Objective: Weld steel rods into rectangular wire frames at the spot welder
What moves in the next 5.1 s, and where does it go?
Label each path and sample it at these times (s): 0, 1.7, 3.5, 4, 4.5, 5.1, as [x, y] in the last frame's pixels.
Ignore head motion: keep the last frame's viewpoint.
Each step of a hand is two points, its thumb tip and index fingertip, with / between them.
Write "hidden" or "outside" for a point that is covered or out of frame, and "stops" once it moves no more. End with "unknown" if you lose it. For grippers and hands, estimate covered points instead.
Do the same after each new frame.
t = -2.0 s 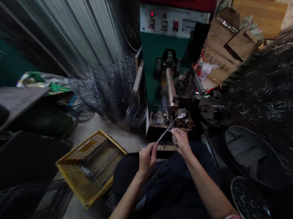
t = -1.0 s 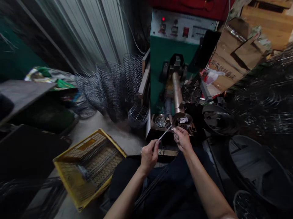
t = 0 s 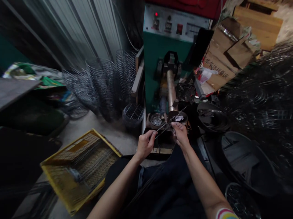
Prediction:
rectangular wire frame: hidden [144, 189] hidden [138, 179] [146, 164] [166, 168]
straight steel rod: hidden hidden hidden [226, 159] [205, 163] [175, 168]
left hand: [156, 133]/[159, 134] [107, 193]/[101, 197] unknown
right hand: [172, 122]/[172, 126] [165, 171]/[162, 169] [236, 153]/[236, 154] [223, 163]/[224, 153] [210, 195]/[204, 166] [181, 212]/[174, 179]

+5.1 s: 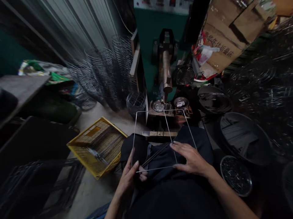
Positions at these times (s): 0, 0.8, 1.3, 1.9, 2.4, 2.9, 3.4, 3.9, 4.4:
rectangular wire frame: [163, 139] [167, 140] [173, 140] [171, 139] [171, 139] [171, 138] [172, 136] [166, 106] [161, 88]
straight steel rod: [171, 138] [176, 136] [164, 139] [170, 138] [171, 138] [171, 138] [172, 137] [167, 106] [160, 88]
left hand: [140, 162]/[133, 152] [141, 162]/[134, 150] [146, 162]/[138, 151] [145, 167]/[137, 153] [145, 170]/[136, 155] [146, 170]/[137, 154] [147, 167]/[138, 151] [147, 127]/[139, 117] [143, 102]/[137, 97]
right hand: [176, 168]/[170, 146] [178, 159]/[175, 143] [167, 170]/[163, 148] [175, 175]/[170, 152] [177, 176]/[171, 154] [177, 175]/[171, 153] [177, 172]/[171, 150] [169, 131]/[169, 116] [169, 105]/[170, 95]

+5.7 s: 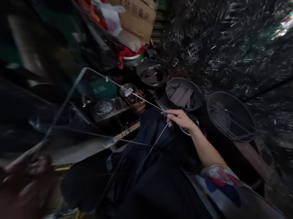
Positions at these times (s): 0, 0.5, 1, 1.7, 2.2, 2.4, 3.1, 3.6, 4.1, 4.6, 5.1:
rectangular wire frame: [103, 125] [106, 121] [109, 118] [88, 120] [80, 113] [79, 112] [75, 118] [78, 118] [76, 122] outside hidden
small steel pin: hidden hidden [180, 112] [92, 117] [85, 112] [84, 112] [80, 110] [82, 105] hidden hidden hidden
right hand: [168, 115]/[162, 113] [186, 123]/[187, 121] [180, 109]/[181, 111] [92, 116]/[98, 120] [84, 113]/[92, 116] [83, 113]/[91, 115] [80, 111]/[89, 114] [82, 104]/[92, 109] [108, 155]/[112, 156] [108, 169]/[113, 168] [117, 161]/[119, 161]

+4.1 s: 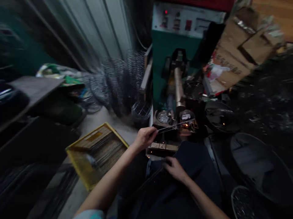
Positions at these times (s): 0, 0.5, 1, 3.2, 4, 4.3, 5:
rectangular wire frame: [170, 128] [54, 173] hidden hidden hidden hidden hidden
rectangular wire frame: hidden [142, 187] [142, 187] [166, 155] [166, 168] [162, 165] [152, 149]
straight steel rod: hidden hidden hidden hidden [238, 150] [227, 150] [218, 163]
left hand: [158, 132]/[157, 135] [51, 173]/[59, 170] [90, 180]/[92, 178] [130, 189]/[129, 178] [138, 196]/[130, 174] [139, 197]/[127, 178] [129, 201]/[119, 179]
right hand: [163, 163]/[164, 166] [156, 175]/[157, 177] [162, 173]/[162, 174] [257, 163]/[260, 165] [237, 154]/[237, 148] [223, 164]/[224, 151] [228, 210]/[222, 175]

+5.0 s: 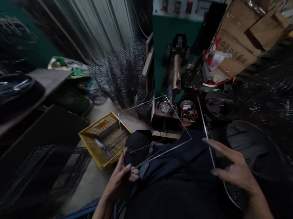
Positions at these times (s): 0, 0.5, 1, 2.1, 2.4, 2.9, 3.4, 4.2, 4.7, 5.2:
rectangular wire frame: [152, 129] [166, 143] [175, 143] [177, 145] [179, 145] [178, 141] [177, 139] [176, 136] [175, 111] [169, 89]
straight steel rod: [206, 135] [174, 141] [169, 142] [179, 145] [181, 144] [177, 141] [177, 140] [176, 137] [174, 111] [170, 88]
left hand: [132, 164]/[125, 151] [140, 169]/[133, 155] [148, 166]/[141, 152] [147, 169]/[142, 153] [149, 168]/[144, 152] [148, 168]/[143, 151] [149, 168]/[143, 150] [148, 164]/[142, 148] [152, 134]/[147, 121] [151, 104]/[147, 95]
right hand: [211, 169]/[208, 143] [177, 173]/[172, 151] [171, 175]/[166, 151] [178, 172]/[175, 151] [181, 174]/[177, 150] [180, 175]/[176, 152] [181, 176]/[176, 153] [179, 172]/[174, 150] [175, 138]/[174, 123] [176, 106]/[176, 99]

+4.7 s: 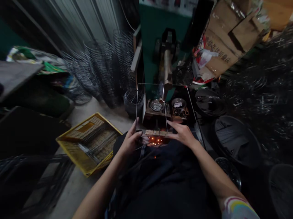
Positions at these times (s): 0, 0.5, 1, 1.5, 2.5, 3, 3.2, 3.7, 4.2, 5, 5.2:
rectangular wire frame: [166, 109] [160, 85] [156, 87] [157, 85] [162, 139] [165, 131] [166, 129] [168, 123] [170, 119] [163, 111] [161, 111]
straight steel rod: [165, 108] [160, 85] [157, 87] [156, 84] [162, 139] hidden hidden hidden hidden hidden hidden
small steel pin: hidden hidden hidden hidden hidden hidden hidden [226, 164] [216, 148] [166, 110] [164, 109]
left hand: [143, 133]/[137, 120] [141, 102]/[136, 92] [140, 104]/[133, 97] [141, 103]/[134, 96] [120, 116]/[127, 113] unknown
right hand: [167, 136]/[166, 121] [167, 104]/[167, 96] [167, 103]/[166, 96] [167, 102]/[167, 95] [199, 142]/[195, 142] [231, 160]/[229, 160] [221, 165]/[221, 163] [229, 165]/[228, 165] [217, 148]/[217, 150] [166, 110]/[166, 114] [165, 109]/[165, 113]

